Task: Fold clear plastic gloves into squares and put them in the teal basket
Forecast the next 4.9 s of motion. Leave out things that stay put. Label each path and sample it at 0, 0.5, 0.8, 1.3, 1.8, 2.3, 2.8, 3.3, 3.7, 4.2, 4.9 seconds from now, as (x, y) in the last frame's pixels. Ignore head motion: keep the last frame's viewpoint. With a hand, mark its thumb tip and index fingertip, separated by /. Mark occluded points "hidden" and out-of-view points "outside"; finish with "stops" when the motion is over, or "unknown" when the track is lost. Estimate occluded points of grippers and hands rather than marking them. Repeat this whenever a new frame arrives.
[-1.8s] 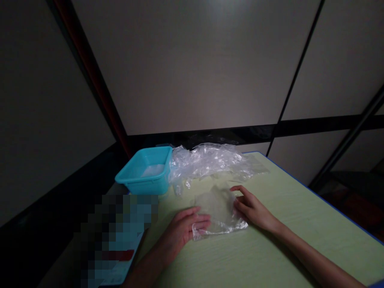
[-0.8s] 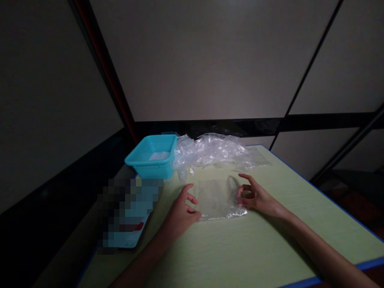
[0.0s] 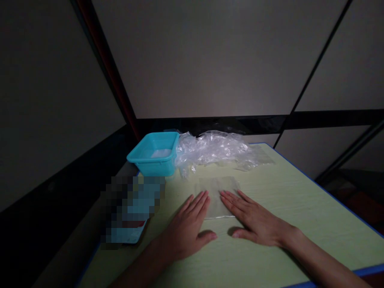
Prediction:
clear plastic glove: (217, 198) (218, 198) (220, 198) (217, 197) (222, 196) (227, 222) (223, 220) (223, 223) (223, 223) (222, 222) (212, 219)
left hand: (214, 237)/(213, 200) (205, 233)/(209, 194) (204, 230)/(211, 199) (203, 227)/(211, 199) (203, 209)/(209, 211) (206, 200)/(205, 204) (205, 195)/(202, 203) (206, 198)/(201, 201) (203, 192)/(198, 202) (202, 192)/(198, 202) (209, 177)/(208, 174)
right hand: (233, 238)/(221, 199) (242, 231)/(227, 203) (249, 220)/(242, 216) (246, 211)/(241, 214) (248, 197)/(243, 199) (241, 193)/(245, 196) (238, 194)/(242, 198) (238, 194)/(243, 201) (238, 192)/(243, 199) (239, 191)/(245, 198) (235, 212)/(238, 221)

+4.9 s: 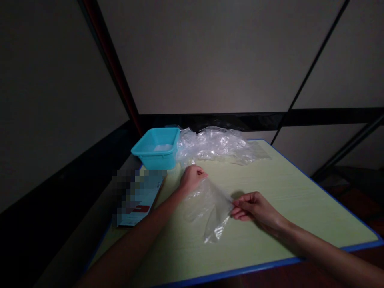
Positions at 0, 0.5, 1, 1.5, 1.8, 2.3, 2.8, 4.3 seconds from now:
clear plastic glove: (210, 208) (216, 208) (217, 206) (219, 207) (224, 205) (222, 203) (217, 204) (213, 206)
left hand: (208, 171)/(207, 168) (223, 173)/(222, 168) unknown
right hand: (231, 200)/(234, 209) (241, 204)/(242, 207) (230, 210)/(223, 181) (231, 211)/(220, 179) (231, 221)/(219, 181) (230, 221)/(219, 181) (232, 223)/(220, 181) (247, 224)/(240, 227)

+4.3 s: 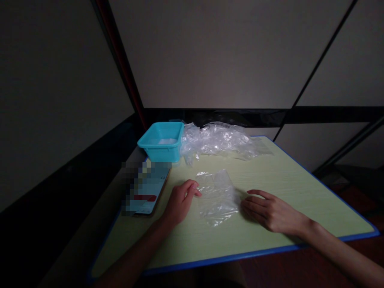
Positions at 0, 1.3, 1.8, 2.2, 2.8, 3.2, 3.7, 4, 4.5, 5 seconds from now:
clear plastic glove: (217, 197) (216, 196) (214, 194) (212, 184) stops
left hand: (196, 184)/(200, 190) (194, 183)/(198, 189) (192, 184)/(195, 190) (192, 184)/(193, 185) (195, 189)/(191, 179) (197, 191)/(191, 174) (197, 192)/(188, 169) (196, 191)/(188, 170) (196, 191)/(190, 172) (197, 194)/(193, 174)
right hand: (249, 214)/(242, 217) (238, 198)/(232, 196) (239, 195)/(229, 194) (234, 184)/(227, 177) (231, 180)/(230, 168) (233, 181)/(229, 172) (232, 180)/(229, 176) (232, 179)/(229, 174) (232, 178)/(223, 168) (232, 177)/(225, 168)

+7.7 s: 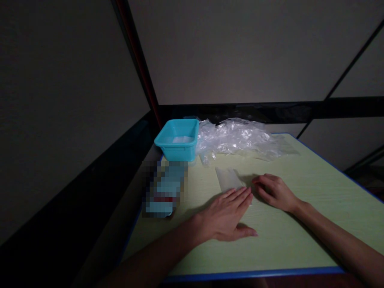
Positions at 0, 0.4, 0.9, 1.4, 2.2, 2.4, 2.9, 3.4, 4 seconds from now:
left hand: (259, 236)/(253, 197) (259, 237)/(254, 200) (259, 237)/(255, 203) (257, 237)/(248, 209) (260, 239)/(256, 201) (260, 238)/(257, 202) unknown
right hand: (256, 186)/(252, 188) (256, 186)/(252, 189) (249, 195)/(237, 188) (230, 208)/(211, 200) (218, 189)/(205, 175) (216, 186)/(205, 170) (213, 168)/(207, 159) (212, 168)/(208, 156) (213, 166)/(209, 154)

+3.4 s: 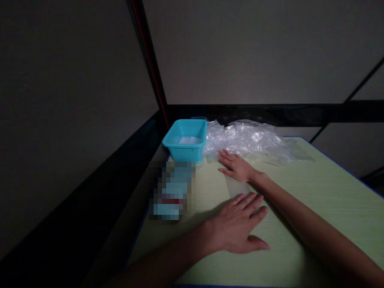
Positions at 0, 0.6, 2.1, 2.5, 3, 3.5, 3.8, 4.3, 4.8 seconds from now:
clear plastic glove: (239, 189) (240, 190) (241, 192) (241, 192) (243, 193) stops
left hand: (273, 252)/(269, 210) (273, 250)/(269, 210) (280, 268)/(272, 214) (279, 267)/(272, 214) (275, 270)/(281, 229) (229, 192)/(233, 190) (235, 199)/(238, 193) (236, 208)/(244, 194) (238, 211)/(246, 198)
right hand: (220, 171)/(216, 158) (221, 169)/(217, 156) (245, 166)/(237, 168) (254, 189)/(247, 191) (254, 191)/(246, 192) (269, 208)/(261, 207) (267, 215)/(262, 215) (264, 211)/(263, 216) (264, 213)/(266, 219)

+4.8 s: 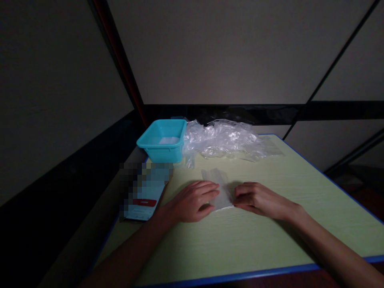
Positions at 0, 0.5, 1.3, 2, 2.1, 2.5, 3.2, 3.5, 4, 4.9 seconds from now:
clear plastic glove: (220, 190) (220, 190) (220, 191) (219, 192) (220, 192) (220, 191) (221, 188) (220, 185) (218, 182) (214, 178)
left hand: (213, 208)/(221, 195) (212, 210)/(222, 196) (214, 209)/(216, 183) (215, 216)/(215, 182) (217, 218)/(216, 189) (220, 225)/(218, 198) (215, 201)/(221, 198) (214, 200)/(222, 195) (209, 192)/(214, 186) (204, 185)/(196, 161)
right hand: (236, 207)/(238, 212) (235, 207)/(237, 213) (236, 207)/(240, 214) (236, 208)/(240, 214) (236, 207)/(240, 214) (239, 207)/(241, 215) (235, 211)/(225, 197) (228, 201)/(218, 195) (226, 189)/(222, 191) (221, 178)/(221, 163)

